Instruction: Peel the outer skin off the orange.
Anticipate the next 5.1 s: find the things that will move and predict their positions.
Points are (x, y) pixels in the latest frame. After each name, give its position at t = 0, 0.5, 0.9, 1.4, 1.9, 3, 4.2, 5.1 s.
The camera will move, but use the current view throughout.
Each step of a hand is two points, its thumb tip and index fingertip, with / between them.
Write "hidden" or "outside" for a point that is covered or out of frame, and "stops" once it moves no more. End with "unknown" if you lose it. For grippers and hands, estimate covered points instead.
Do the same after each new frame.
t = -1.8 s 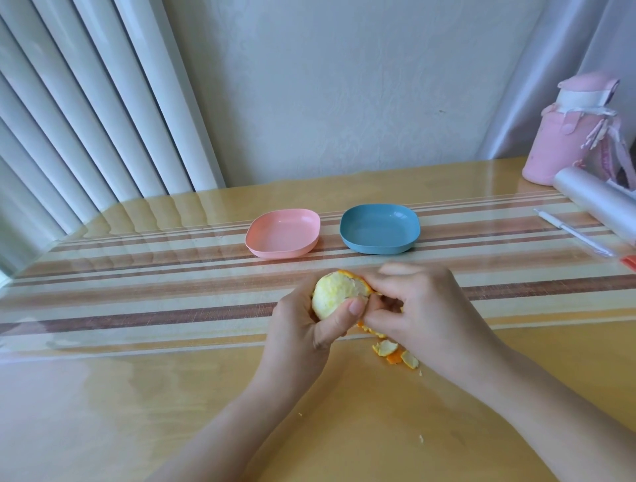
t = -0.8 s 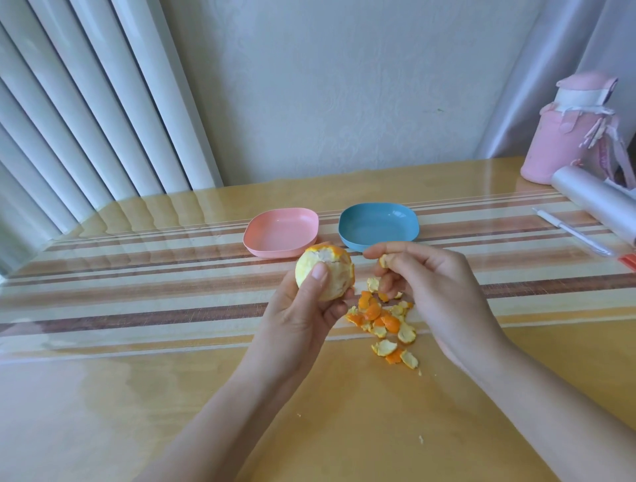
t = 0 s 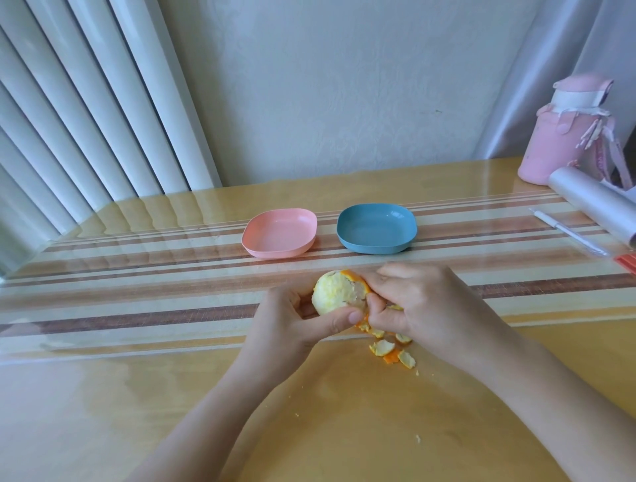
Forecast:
orange: (341, 294) (342, 293) (345, 297) (350, 292) (339, 288) (336, 305) (349, 323) (345, 303)
left hand: (363, 317)/(355, 310) (365, 319)/(358, 301) (376, 323)/(362, 294) (367, 322)/(368, 294) (361, 316)/(345, 265) (364, 328)/(352, 286) (375, 361)/(370, 306) (378, 331)/(364, 285)
right hand: (374, 287)/(367, 288) (360, 303)/(342, 274) (379, 297)/(360, 299) (381, 275)/(360, 269) (391, 261)/(370, 260) (370, 293)/(363, 302) (373, 289)/(367, 303) (374, 316)/(354, 295)

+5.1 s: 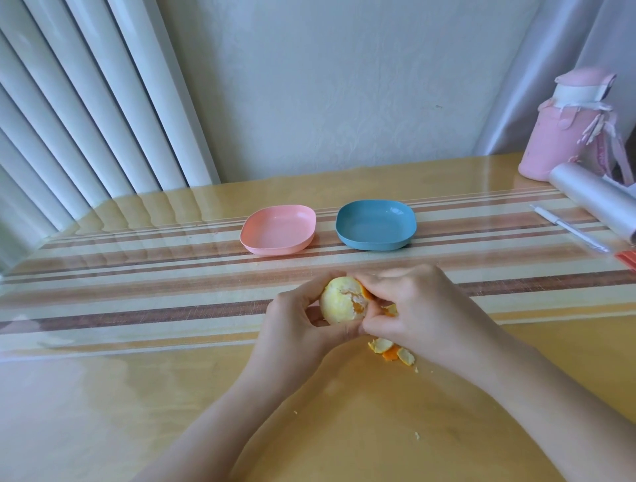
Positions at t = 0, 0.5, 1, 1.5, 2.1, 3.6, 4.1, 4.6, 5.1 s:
orange: (344, 300) (341, 297) (345, 300) (344, 300) (338, 296) (347, 301) (339, 277) (326, 288) (332, 298)
left hand: (377, 328)/(363, 282) (370, 334)/(358, 280) (375, 337)/(362, 284) (369, 336)/(357, 275) (350, 331)/(347, 272) (365, 338)/(367, 273) (360, 304)/(351, 255) (340, 278)/(352, 286) (363, 307)/(354, 284)
right hand: (373, 313)/(353, 292) (366, 304)/(341, 274) (379, 292)/(366, 298) (376, 293)/(353, 283) (381, 247)/(364, 241) (371, 286)/(357, 290) (379, 250)/(359, 248) (339, 301)/(327, 286) (362, 300)/(367, 314)

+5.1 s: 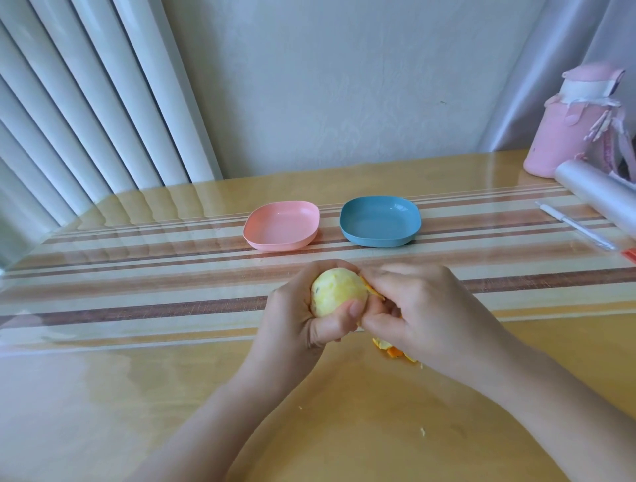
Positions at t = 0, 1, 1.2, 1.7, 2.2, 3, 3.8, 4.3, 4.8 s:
orange: (339, 293) (355, 319) (355, 310) (337, 288) (350, 271) (347, 287) (346, 281) (348, 275) (349, 276)
left hand: (371, 302)/(361, 280) (375, 338)/(383, 277) (378, 323)/(383, 267) (343, 299)/(364, 262) (356, 277)/(349, 240) (365, 323)/(357, 261) (365, 320)/(355, 253) (365, 308)/(354, 245) (369, 304)/(360, 246)
right hand: (369, 295)/(374, 310) (398, 314)/(392, 333) (392, 300)/(390, 320) (422, 251)/(426, 282) (357, 283)/(351, 263) (379, 277)/(381, 288) (378, 283)/(393, 309) (382, 265)/(381, 282) (388, 259)/(374, 273)

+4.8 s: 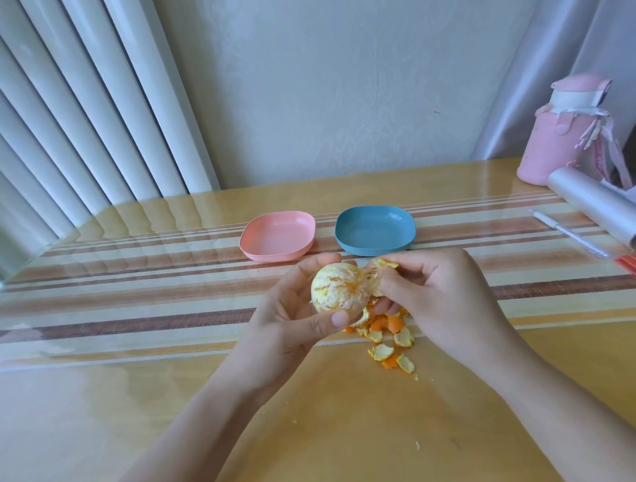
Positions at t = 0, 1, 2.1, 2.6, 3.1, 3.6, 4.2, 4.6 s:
orange: (340, 289) (337, 290) (336, 285) (327, 279) (336, 292) (335, 276) (338, 280) (344, 285)
left hand: (360, 318)/(351, 259) (360, 318)/(347, 263) (338, 303)/(348, 254) (316, 265)/(349, 268) (319, 264)/(365, 276) (337, 293)/(340, 254) (364, 308)/(338, 266) (356, 308)/(350, 279)
right hand: (379, 271)/(367, 285) (362, 268)/(362, 268) (381, 292)/(370, 273) (378, 276)/(372, 273) (352, 303)/(341, 272) (359, 295)/(350, 263) (361, 283)/(356, 267) (377, 274)/(369, 264)

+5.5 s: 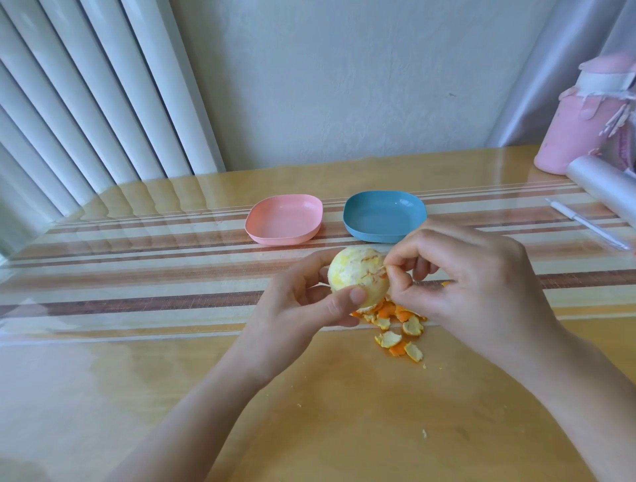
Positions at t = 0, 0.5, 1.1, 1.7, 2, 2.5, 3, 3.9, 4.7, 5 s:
orange: (358, 276) (355, 272) (359, 276) (339, 271) (330, 262) (344, 276) (339, 275) (336, 304) (340, 310) (340, 308)
left hand: (362, 291)/(365, 266) (355, 285)/(364, 260) (366, 299)/(362, 261) (352, 309)/(336, 251) (348, 304)/(328, 242) (340, 306)/(343, 255) (340, 309)/(338, 257) (373, 336)/(373, 277) (375, 346)/(373, 289) (371, 341)/(368, 282)
right hand: (403, 257)/(400, 271) (380, 263)/(372, 245) (389, 257)/(393, 263) (394, 254)/(381, 254) (400, 260)/(383, 258) (398, 272)/(388, 259) (392, 260)/(384, 250) (359, 299)/(350, 285) (371, 294)/(373, 307) (367, 302)/(366, 308)

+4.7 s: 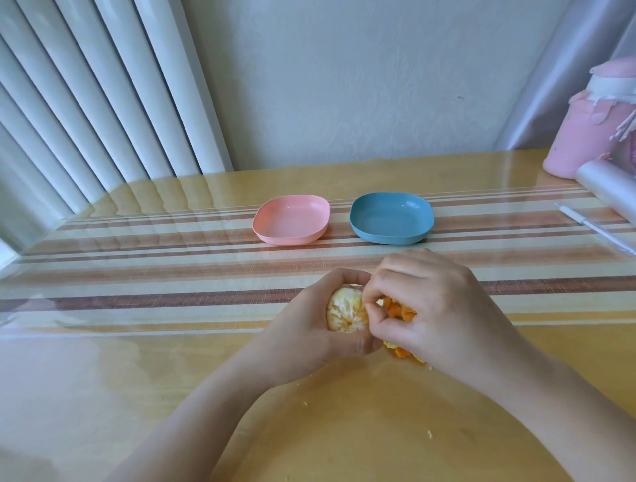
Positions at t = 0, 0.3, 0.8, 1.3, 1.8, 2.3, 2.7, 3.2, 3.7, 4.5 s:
orange: (348, 310) (347, 307) (338, 293) (341, 302) (346, 303) (348, 302) (351, 297) (337, 290) (347, 291) (347, 290)
left hand: (381, 346)/(380, 290) (377, 341)/(376, 283) (373, 323)/(366, 259) (382, 333)/(370, 268) (379, 328)/(362, 269) (385, 331)/(368, 269) (380, 330)/(370, 261) (387, 330)/(362, 260) (386, 326)/(354, 264) (384, 321)/(356, 280)
right hand: (379, 294)/(380, 307) (375, 303)/(374, 308) (363, 288)/(354, 279) (354, 303)/(345, 285) (367, 293)/(362, 295) (374, 299)/(370, 298) (377, 291)/(373, 290) (388, 279)/(399, 274) (394, 263)/(381, 269) (377, 282)/(369, 274)

